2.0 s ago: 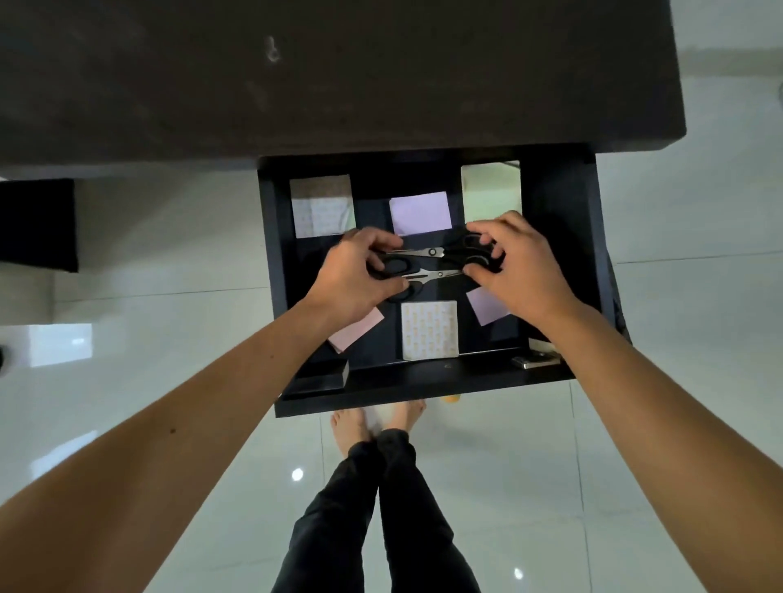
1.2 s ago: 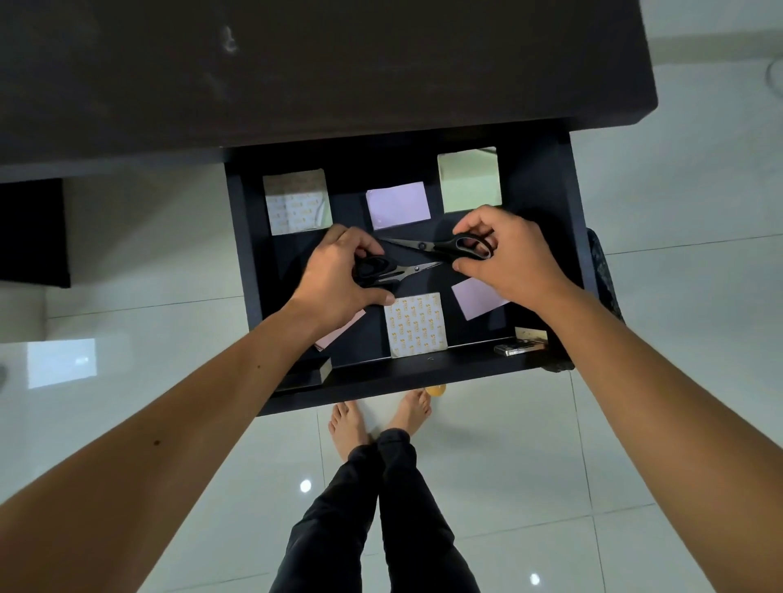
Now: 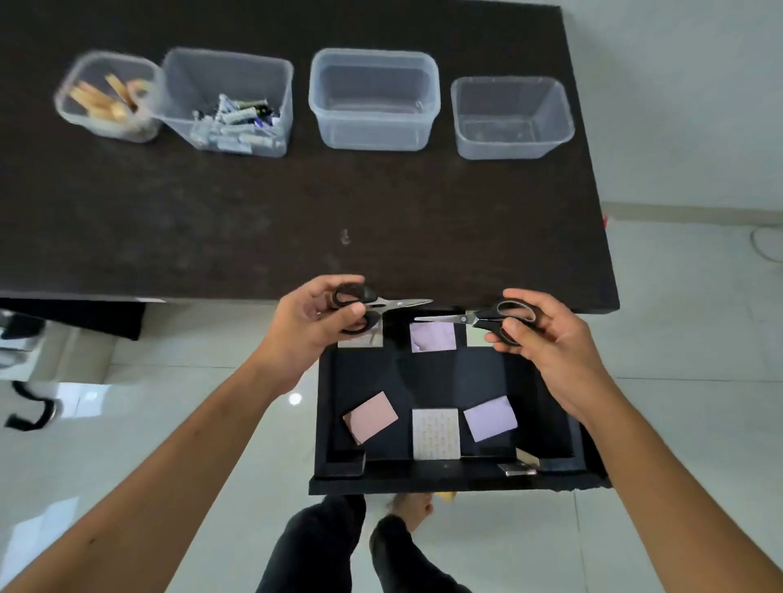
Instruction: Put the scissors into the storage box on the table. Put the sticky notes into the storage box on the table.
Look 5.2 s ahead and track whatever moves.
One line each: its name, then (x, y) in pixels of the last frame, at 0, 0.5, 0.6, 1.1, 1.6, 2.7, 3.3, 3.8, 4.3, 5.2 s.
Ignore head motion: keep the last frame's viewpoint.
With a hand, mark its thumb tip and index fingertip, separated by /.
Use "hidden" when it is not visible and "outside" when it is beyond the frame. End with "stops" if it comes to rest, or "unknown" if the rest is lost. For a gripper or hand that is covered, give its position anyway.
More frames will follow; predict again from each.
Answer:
small black-handled scissors: (371, 306) (366, 83) (372, 69) (375, 135) (375, 135) (375, 135) hidden hidden hidden hidden
black and grey scissors: (483, 319) (439, 204) (433, 190) (427, 163) (386, 85) (397, 143) stops
white patterned sticky note pad: (436, 434) (436, 434) (436, 434) (436, 434) (436, 434) (436, 434) (436, 434) (441, 426) (451, 394) (442, 386)
pink sticky note pad: (369, 417) (369, 417) (369, 417) (369, 417) (369, 417) (369, 417) (369, 417) (387, 428) (398, 408) (404, 408)
left hand: (360, 312)/(361, 286) (346, 70)/(348, 51) (349, 51)/(354, 36) (362, 79)/(365, 69) (279, 67)/(288, 62) (381, 298)/(386, 279) (397, 427)/(398, 388) (389, 430)/(391, 396) (397, 399)/(403, 386) (405, 374)/(414, 367)
right hand: (507, 326)/(504, 296) (463, 200)/(463, 171) (457, 185)/(459, 158) (449, 154)/(452, 129) (404, 81)/(407, 59) (455, 285)/(451, 265) (445, 436)/(437, 398) (446, 429)/(444, 409) (458, 391)/(452, 379) (449, 379)/(447, 364)

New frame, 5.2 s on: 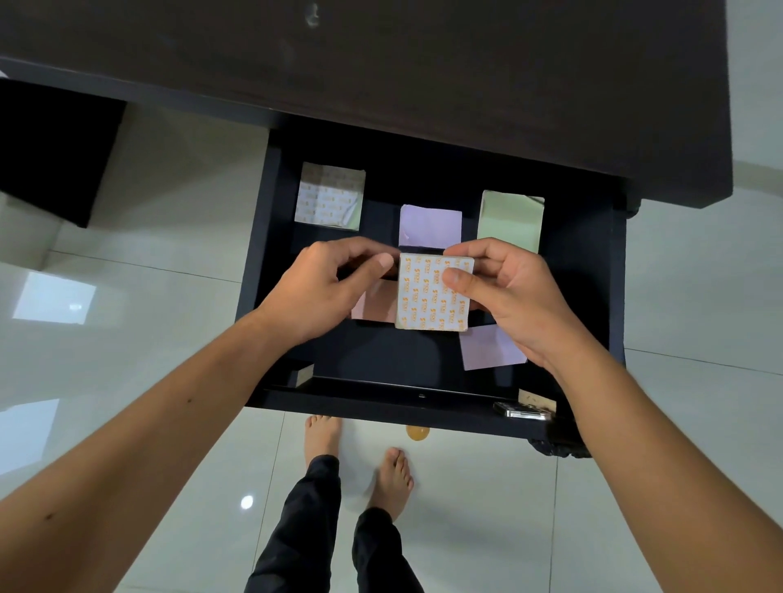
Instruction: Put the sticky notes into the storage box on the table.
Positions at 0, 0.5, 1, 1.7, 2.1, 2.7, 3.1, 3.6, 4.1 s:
white patterned sticky note pad: (434, 292) (415, 275) (402, 262) (399, 262) (398, 257) (383, 260) (371, 234) (286, 222) (247, 245)
green sticky note pad: (510, 220) (510, 220) (483, 240) (471, 267) (491, 260) (424, 259) (408, 255) (327, 239) (282, 262)
left hand: (383, 259)/(398, 254) (392, 270)/(397, 258) (379, 249)/(387, 243) (376, 253)/(387, 224) (371, 249)/(382, 218) (378, 238)/(395, 217) (380, 258)/(385, 213) (286, 247)/(295, 200) (244, 269)/(253, 224)
right hand: (447, 276)/(447, 256) (475, 243)/(473, 231) (485, 258)/(492, 238) (464, 278)/(492, 235) (510, 249)/(510, 231) (432, 234)/(443, 222) (430, 232)/(439, 221) (389, 203)/(387, 207) (339, 215)/(359, 172)

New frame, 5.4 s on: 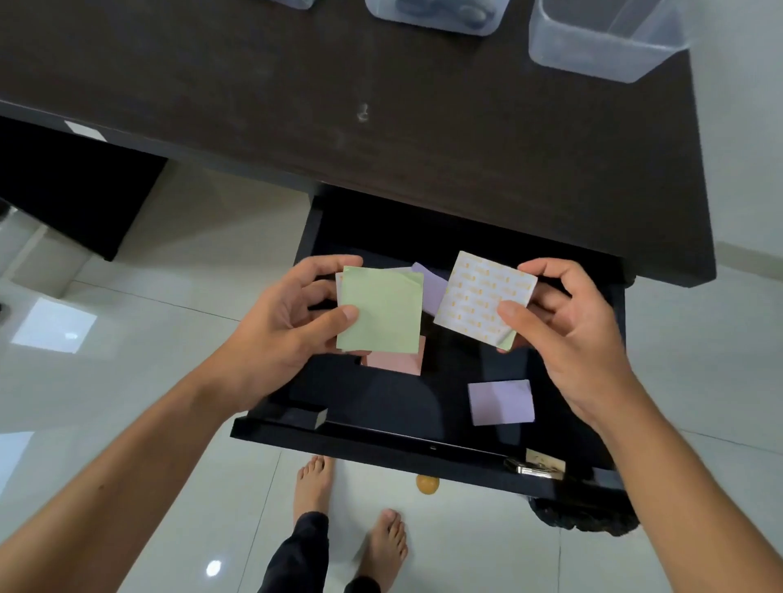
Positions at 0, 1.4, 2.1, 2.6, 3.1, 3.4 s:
white patterned sticky note pad: (485, 300) (401, 282) (406, 286) (423, 323) (411, 321) (378, 376)
pink sticky note pad: (395, 361) (392, 348) (456, 358) (439, 284) (411, 277) (381, 330)
left hand: (347, 313)/(357, 267) (382, 297)/(379, 247) (385, 299)/(390, 253) (399, 322)/(401, 250) (385, 318)/(383, 249) (353, 366)/(361, 296)
right hand: (502, 309)/(517, 276) (406, 369)/(411, 322) (483, 362)/(476, 341) (471, 291)/(467, 268) (481, 287)/(469, 275) (434, 329)/(454, 280)

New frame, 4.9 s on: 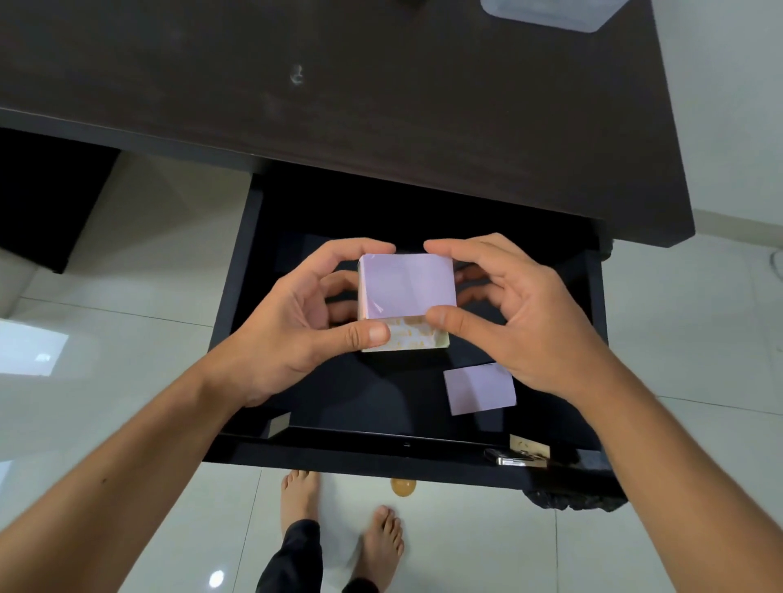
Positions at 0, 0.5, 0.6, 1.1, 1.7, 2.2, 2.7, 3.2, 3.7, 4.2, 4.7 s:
white patterned sticky note pad: (406, 335) (389, 325) (383, 326) (382, 325) (385, 330) (380, 323) (383, 326) (380, 326) (384, 245) (488, 12) outside
purple sticky note pad: (409, 285) (388, 276) (382, 278) (381, 278) (378, 283) (344, 270) (338, 272) (339, 269) hidden hidden hidden
purple sticky note pad: (480, 388) (480, 388) (480, 388) (464, 379) (454, 271) (391, 272) (382, 272) (383, 272) (394, 132) outside outside
left hand: (386, 333)/(386, 255) (365, 320)/(367, 247) (361, 320)/(363, 247) (358, 320)/(361, 249) (364, 323)/(369, 252) (361, 314)/(362, 244) (363, 314)/(365, 244) (366, 300)/(362, 243) (371, 165)/(357, 139) outside outside
right hand: (438, 314)/(433, 247) (468, 364)/(461, 315) (462, 384)/(450, 341) (448, 405)/(446, 364) (460, 255)/(435, 236) (382, 264)/(394, 229) (378, 259)/(399, 228) (414, 277)/(405, 264) (430, 151)/(441, 136) outside outside

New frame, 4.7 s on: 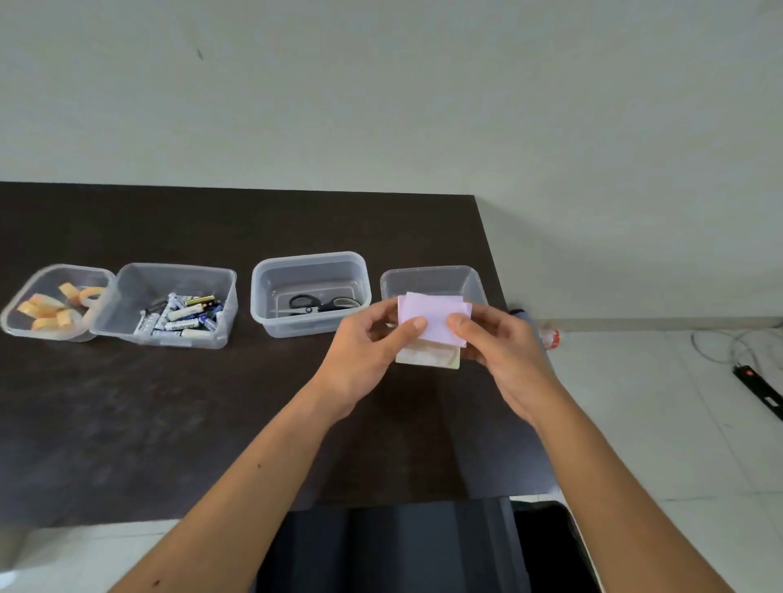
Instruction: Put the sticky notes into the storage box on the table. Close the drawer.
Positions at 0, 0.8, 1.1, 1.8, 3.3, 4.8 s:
white patterned sticky note pad: (428, 355) (438, 314) (436, 318) stops
purple sticky note pad: (434, 319) (429, 289) stops
black drawer: (394, 553) hidden hidden hidden (386, 513) (382, 456)
left hand: (421, 318)/(417, 303) (423, 296)/(409, 269) (421, 297)/(414, 285) (416, 308)/(394, 266) outside (325, 486)/(289, 475)
right hand: (450, 316)/(452, 306) (443, 283)/(443, 278) (440, 285)/(440, 286) (459, 292)/(467, 271) outside (428, 481)/(463, 463)

